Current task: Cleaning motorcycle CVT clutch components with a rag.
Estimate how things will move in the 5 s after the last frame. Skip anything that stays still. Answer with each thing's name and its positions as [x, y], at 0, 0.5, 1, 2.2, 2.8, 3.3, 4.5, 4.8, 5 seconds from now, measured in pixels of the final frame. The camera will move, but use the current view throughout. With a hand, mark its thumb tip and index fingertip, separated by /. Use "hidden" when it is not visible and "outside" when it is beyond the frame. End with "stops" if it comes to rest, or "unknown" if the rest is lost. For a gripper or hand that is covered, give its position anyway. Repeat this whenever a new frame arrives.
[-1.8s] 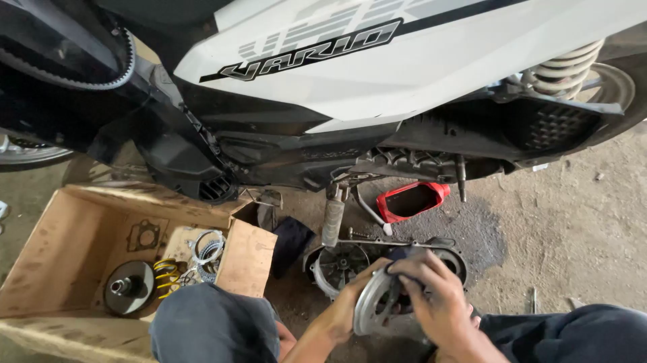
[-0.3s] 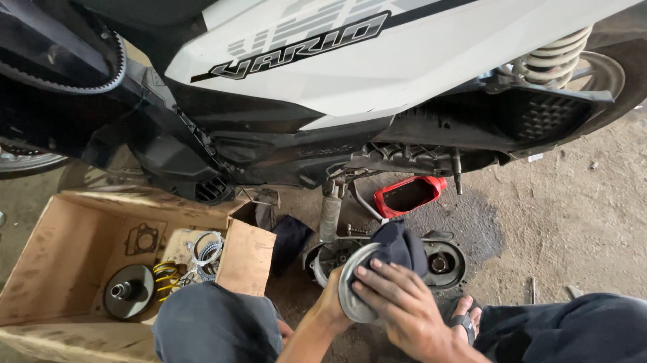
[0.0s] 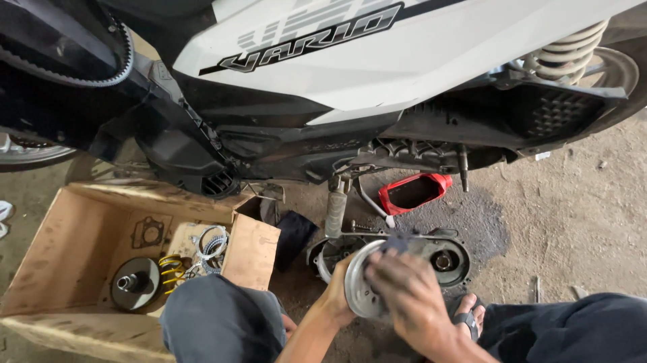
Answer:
dark navy cleaning rag: [394, 252] [408, 267] [406, 256] [405, 261] [409, 267] [405, 267] [409, 268] [421, 262] [424, 262]
left hand: [369, 258]/[390, 251] [370, 261]/[390, 256] [370, 261]/[391, 258] [371, 259]/[392, 260] [371, 258]/[391, 261] [369, 255]/[390, 259] [372, 255]/[393, 264] [365, 252]/[386, 263] [370, 255]/[391, 266]
right hand: [380, 292]/[368, 271] [390, 285]/[382, 267] [388, 291]/[376, 276] [392, 288]/[379, 268] [386, 288]/[377, 272] [389, 290]/[375, 274] [385, 292]/[371, 278] [412, 268]/[401, 248] [413, 269]/[406, 249]

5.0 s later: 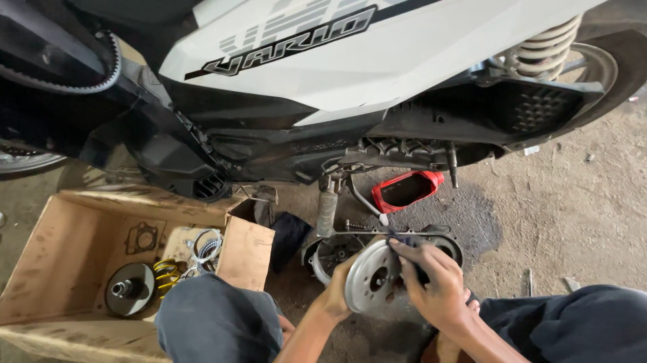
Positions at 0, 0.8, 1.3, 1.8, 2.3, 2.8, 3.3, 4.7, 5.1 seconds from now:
dark navy cleaning rag: [412, 257] [403, 278] [399, 275] [391, 253] [392, 251] [385, 244] [401, 261] [393, 265] [389, 269]
left hand: [362, 253]/[383, 264] [361, 257]/[386, 265] [363, 250]/[390, 263] [360, 239]/[393, 239] [364, 244]/[388, 236] [362, 238]/[388, 243] [357, 247]/[388, 254] [366, 257]/[386, 250] [370, 263]/[390, 252]
right hand: [403, 264]/[394, 245] [396, 257]/[383, 249] [399, 255]/[387, 243] [383, 292]/[362, 282] [385, 296]/[367, 276] [387, 293]/[364, 273] [393, 254]/[378, 238] [388, 266]/[365, 257] [381, 289]/[358, 280]

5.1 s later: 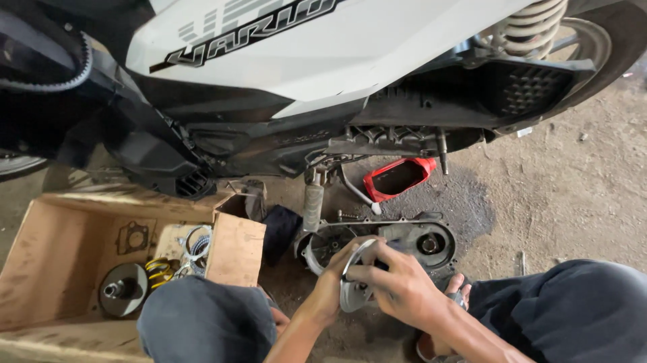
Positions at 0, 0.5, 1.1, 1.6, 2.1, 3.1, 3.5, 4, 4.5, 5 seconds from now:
dark navy cleaning rag: [380, 262] [378, 262] [384, 251] [393, 251] [392, 255] [395, 255] [379, 265] [385, 261] [380, 262] [380, 265]
left hand: [361, 256]/[382, 245] [355, 248]/[377, 248] stops
right hand: [373, 282]/[349, 274] [371, 275]/[354, 265] [367, 281]/[363, 277] [366, 287]/[361, 279] [374, 268]/[372, 267] [359, 284]/[356, 291] [363, 292]/[350, 281] [367, 268]/[360, 260] [365, 267]/[359, 253] [359, 281]/[349, 270]

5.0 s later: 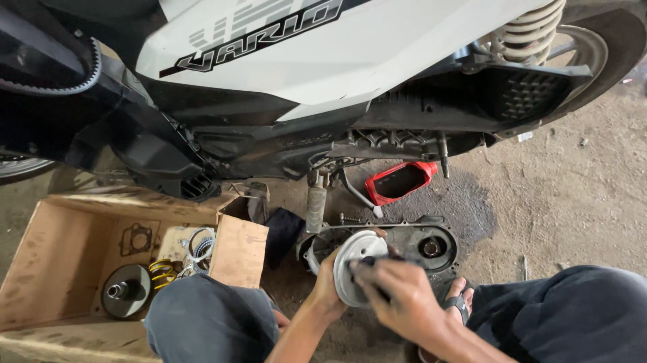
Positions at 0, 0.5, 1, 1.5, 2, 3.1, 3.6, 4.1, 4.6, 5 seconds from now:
round silver CVT pulley half: [361, 268] [362, 268] [359, 270] [360, 269] [365, 268] [371, 266] [370, 268] [373, 274] [364, 267] [362, 264]
dark navy cleaning rag: [384, 266] [382, 267] [377, 270] [385, 269] [384, 269] [397, 269] [386, 272] [391, 272] [383, 270] [383, 265]
right hand: [363, 282]/[354, 271] [362, 296]/[348, 281] [364, 280]/[352, 269] [369, 268]/[362, 252] [360, 286]/[359, 283] [350, 304]/[346, 300] [366, 293]/[362, 284] [375, 267]/[371, 257] [360, 284]/[359, 276] [370, 273]/[361, 262]

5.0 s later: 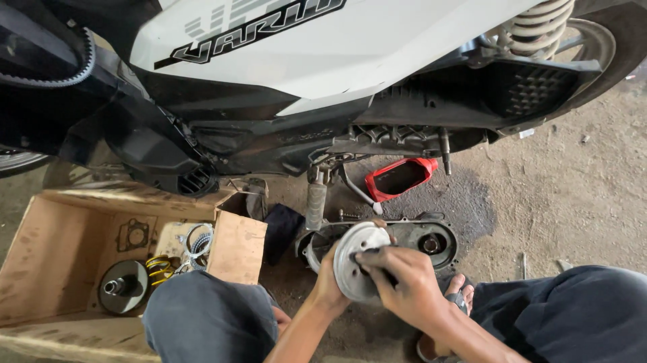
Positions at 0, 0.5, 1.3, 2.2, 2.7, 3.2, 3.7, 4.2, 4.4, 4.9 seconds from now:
dark navy cleaning rag: [384, 263] [388, 259] [383, 263] [383, 257] [377, 256] [374, 257] [399, 253] [382, 262] [380, 257] [380, 245]
left hand: [357, 242]/[387, 228] [345, 237]/[376, 217] [352, 234]/[382, 222] [350, 234]/[380, 222] [353, 241]/[382, 227] [346, 242]/[374, 226] stops
right hand: [371, 271]/[362, 260] [365, 281]/[357, 272] [369, 260]/[366, 250] [366, 272]/[359, 257] [364, 259]/[357, 249] [362, 257]/[358, 249] [385, 238]/[385, 222] [371, 262]/[365, 249] [373, 261]/[365, 246] [367, 276]/[352, 263]

